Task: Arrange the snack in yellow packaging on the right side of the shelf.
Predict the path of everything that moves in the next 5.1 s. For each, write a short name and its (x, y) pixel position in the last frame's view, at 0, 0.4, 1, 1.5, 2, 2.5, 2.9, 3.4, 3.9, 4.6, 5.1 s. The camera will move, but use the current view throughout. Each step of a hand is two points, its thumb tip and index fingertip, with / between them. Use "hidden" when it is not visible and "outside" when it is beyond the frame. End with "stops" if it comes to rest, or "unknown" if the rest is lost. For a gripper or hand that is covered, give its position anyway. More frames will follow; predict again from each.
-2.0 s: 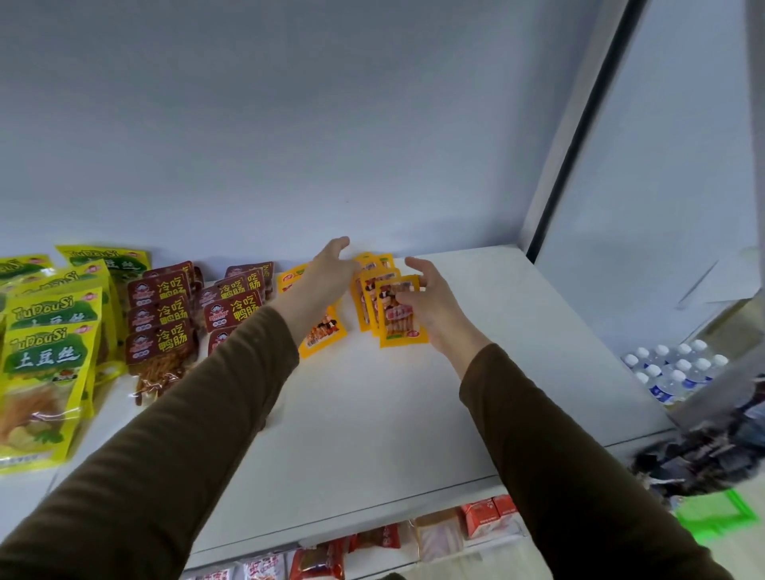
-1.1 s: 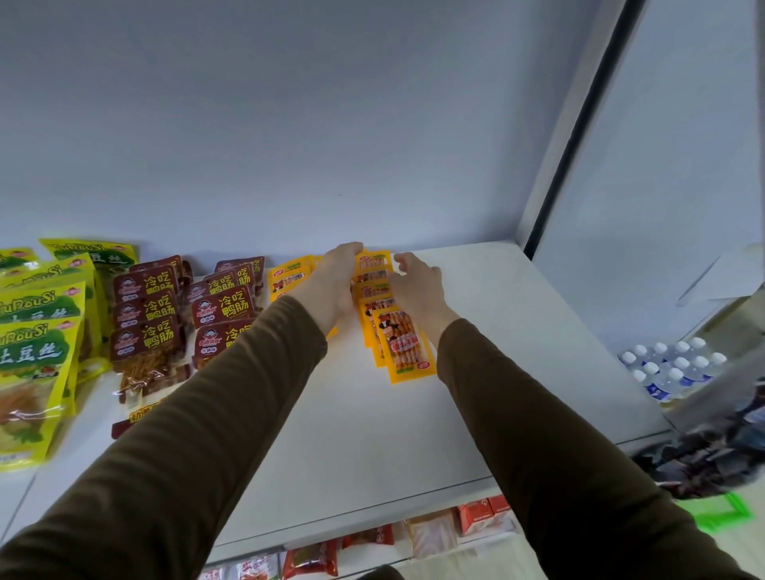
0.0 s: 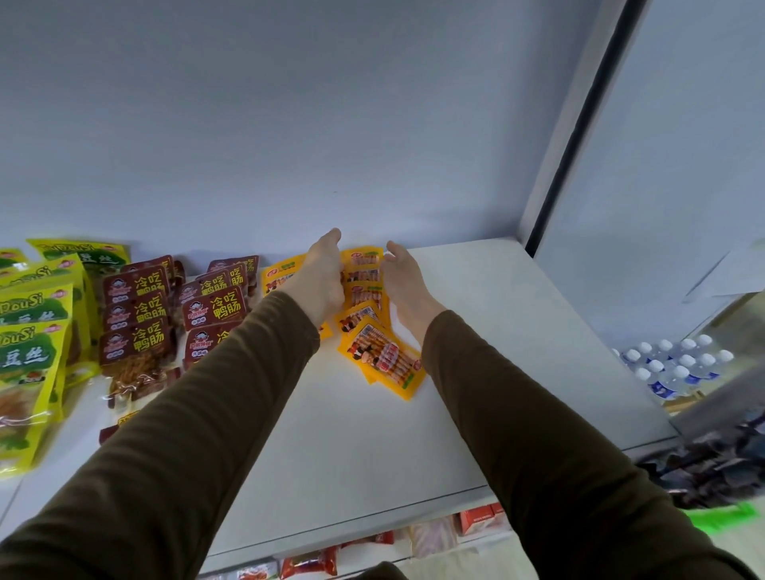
bunch of small orange-yellow snack packets: (369, 318) (372, 324) (372, 323) (369, 307) (374, 325) (372, 328) (374, 326) (357, 299) stops
bunch of small orange-yellow snack packets: (279, 277) (279, 277) (279, 277) (279, 277) (279, 277) (279, 277) (279, 277) (279, 277) (239, 314) (227, 335) (239, 340)
left hand: (345, 232)/(348, 255) (351, 233)/(341, 261) (340, 233)/(338, 248) (338, 305)/(340, 290) (358, 274)/(391, 288) (341, 281)/(376, 289) (332, 228)/(353, 260) (337, 242)/(330, 242) (288, 279)/(271, 283) (297, 306)/(285, 271) (311, 304)/(293, 266)
right hand: (389, 263)/(389, 243) (388, 267)/(389, 249) (384, 271)/(392, 251) (358, 356)/(369, 309) (389, 299)/(389, 277) (394, 282)/(407, 266) (399, 244)/(396, 250) (379, 235)/(382, 224) (302, 274)/(307, 267) (310, 285)/(316, 269) (310, 280)/(311, 261)

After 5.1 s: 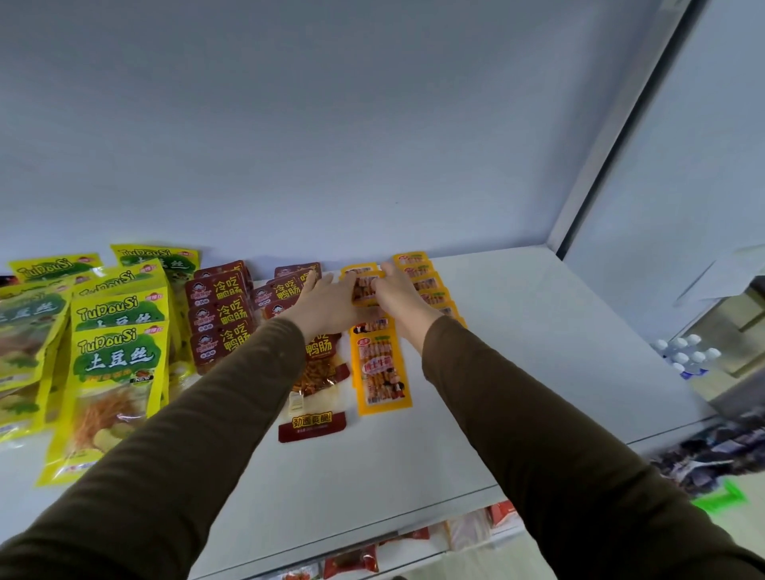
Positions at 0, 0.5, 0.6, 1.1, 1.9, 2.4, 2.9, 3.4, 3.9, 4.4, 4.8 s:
left hand: (382, 306)/(355, 271) (383, 308)/(362, 287) (383, 311)/(355, 283) (383, 298)/(360, 291) (376, 295)/(369, 295) (358, 299)/(359, 299) (383, 361)/(363, 310) (389, 360)/(354, 296) (380, 341)/(346, 292) (394, 358)/(357, 308) (390, 350)/(356, 308)
right hand: (380, 283)/(375, 266) (384, 287)/(389, 268) (386, 287)/(389, 273) (377, 279)/(377, 262) (376, 281)/(369, 273) (388, 286)/(388, 265) (401, 333)/(403, 308) (395, 332)/(401, 291) (397, 317)/(393, 280) (394, 320)/(393, 284) (401, 330)/(400, 296)

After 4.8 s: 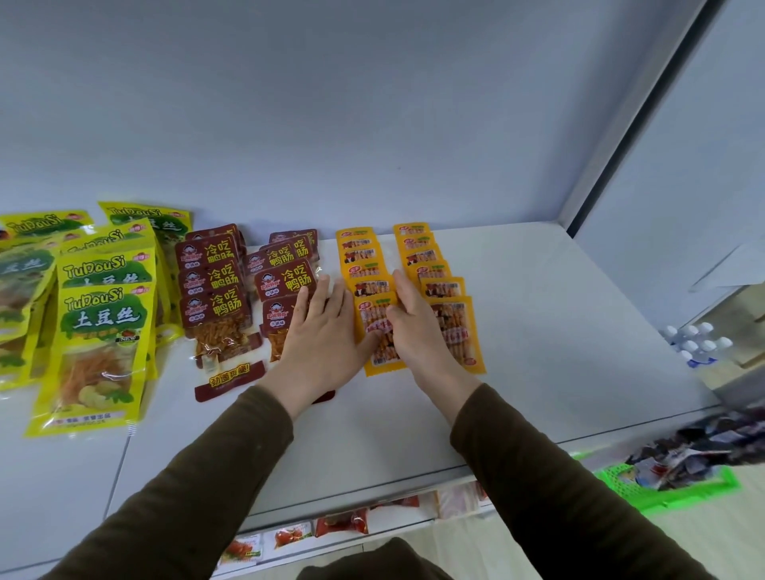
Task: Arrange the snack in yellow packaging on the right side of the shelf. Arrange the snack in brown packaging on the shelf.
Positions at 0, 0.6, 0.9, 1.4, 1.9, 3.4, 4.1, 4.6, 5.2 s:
bunch of small orange-yellow snack packets: (373, 299) (373, 299) (350, 267) stops
bunch of brown snack packets: (281, 285) (281, 285) (281, 285) (263, 318) (265, 308) (272, 311) (262, 312) (266, 312) (271, 315)
left hand: (381, 322)/(350, 278) (354, 276)/(331, 237) (284, 274)/(248, 241) (307, 301)/(293, 255) (311, 309)/(297, 262) (312, 314)/(292, 258) (308, 312)/(278, 267) (299, 324)/(276, 279) (273, 240)/(275, 230)
right hand: (395, 302)/(397, 268) (379, 255)/(383, 223) (315, 241)/(325, 229) (308, 263)/(296, 260) (297, 230)/(297, 239) (304, 230)/(311, 214) (310, 262)/(324, 248) (315, 287)/(325, 267) (314, 249)/(323, 241)

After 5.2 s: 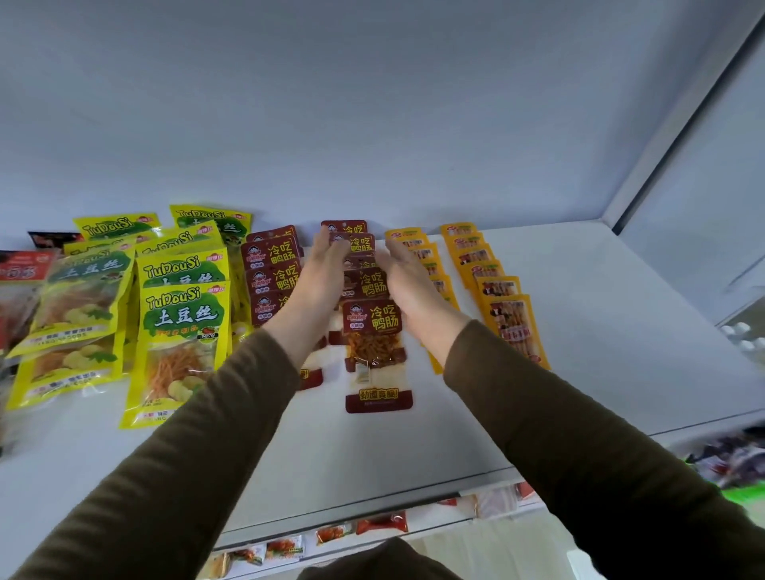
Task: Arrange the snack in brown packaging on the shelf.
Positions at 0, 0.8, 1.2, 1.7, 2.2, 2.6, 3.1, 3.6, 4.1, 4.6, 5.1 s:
bunch of brown snack packets: (368, 311) (374, 308) (376, 310) (365, 316) (328, 338) stops
bunch of brown snack packets: (273, 282) (273, 282) (273, 282) (273, 282) (289, 295) (289, 286) (304, 288) (293, 300) (304, 305) stops
left hand: (342, 240)/(338, 231) (341, 245)/(357, 253) (339, 264)/(357, 271) (348, 266)/(355, 265) (317, 290)/(276, 257) (321, 300)/(282, 269) (334, 303)/(304, 265) (266, 292)/(249, 250) (311, 318)/(291, 288) (281, 220)/(302, 245) (274, 256)/(305, 279)
right hand: (379, 248)/(383, 241) (382, 221)/(363, 250) (389, 237)/(370, 252) (380, 239)/(376, 241) (288, 244)/(294, 242) (274, 236)/(291, 238) (307, 233)/(307, 228) (318, 213)/(313, 193) (315, 279)/(303, 255) (299, 326)/(302, 268) (306, 343)/(315, 286)

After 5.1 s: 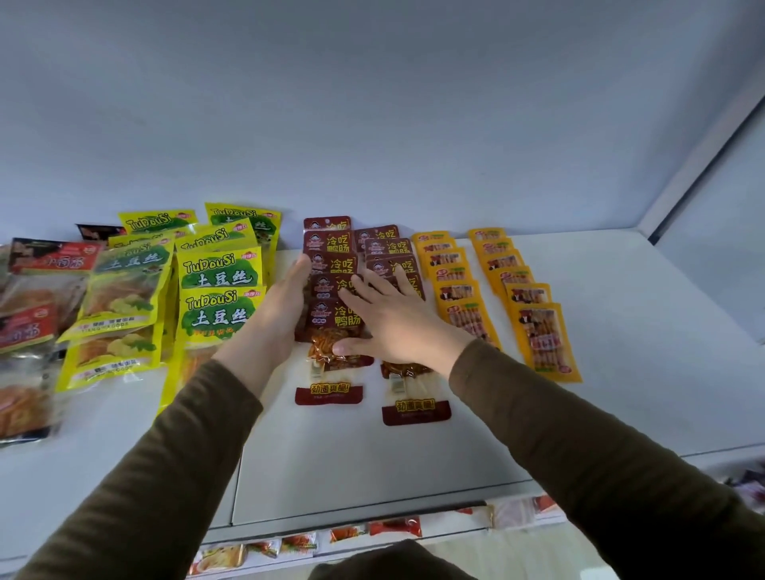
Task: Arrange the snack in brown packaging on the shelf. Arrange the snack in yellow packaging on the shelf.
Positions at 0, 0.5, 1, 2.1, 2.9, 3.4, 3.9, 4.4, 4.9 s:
bunch of brown snack packets: (330, 307) (335, 307) (336, 308) (311, 316) stops
bunch of yellow-green TuDouSi packets: (220, 306) (220, 306) (220, 306) (220, 306) (212, 318) (259, 317) (261, 317) (262, 320) (262, 330)
left hand: (305, 255)/(334, 279) (302, 254)/(320, 271) (309, 235)/(335, 258) (233, 230)/(234, 210) (236, 345)/(222, 275) (266, 346)/(254, 279) (238, 274)/(239, 266) (230, 253)/(241, 259) (223, 248)/(231, 257)
right hand: (334, 342)/(343, 286) (341, 329)/(343, 280) (333, 347)/(332, 285) (274, 252)/(292, 232) (219, 226)/(258, 239) (288, 248)/(308, 231) (284, 248)/(289, 216) (286, 254)/(284, 236) (268, 249)/(285, 234)

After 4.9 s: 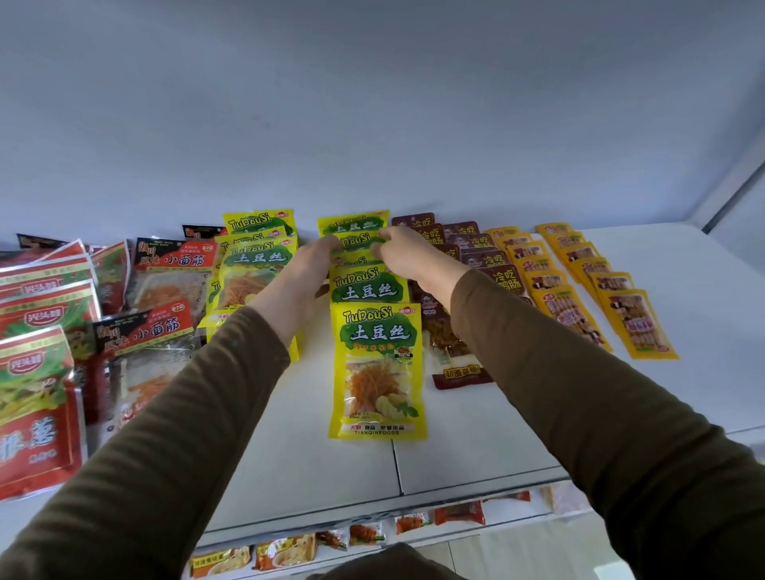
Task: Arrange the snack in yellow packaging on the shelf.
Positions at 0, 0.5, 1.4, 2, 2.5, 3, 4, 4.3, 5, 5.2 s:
bunch of yellow-green TuDouSi packets: (374, 321) (374, 322) (369, 322) (372, 319) (352, 305) stops
bunch of yellow-green TuDouSi packets: (250, 274) (250, 274) (250, 274) (250, 274) (250, 274) (256, 301) (261, 313) (279, 302) (264, 316) (266, 319)
left hand: (340, 244)/(348, 252) (340, 246)/(351, 259) (350, 322)/(330, 300) (359, 326)/(334, 295) (270, 327)/(239, 268) (281, 388)/(262, 320) (253, 384)/(225, 323) (278, 378)/(248, 316) (254, 337)/(228, 291) (255, 340)/(244, 295)
right hand: (374, 244)/(380, 231) (388, 252)/(380, 235) (359, 388)/(385, 311) (374, 381)/(379, 318) (313, 307)/(314, 275) (274, 268)/(304, 253) (278, 258)/(289, 258) (299, 249)/(313, 240) (274, 369)/(280, 316) (268, 386)/(280, 338)

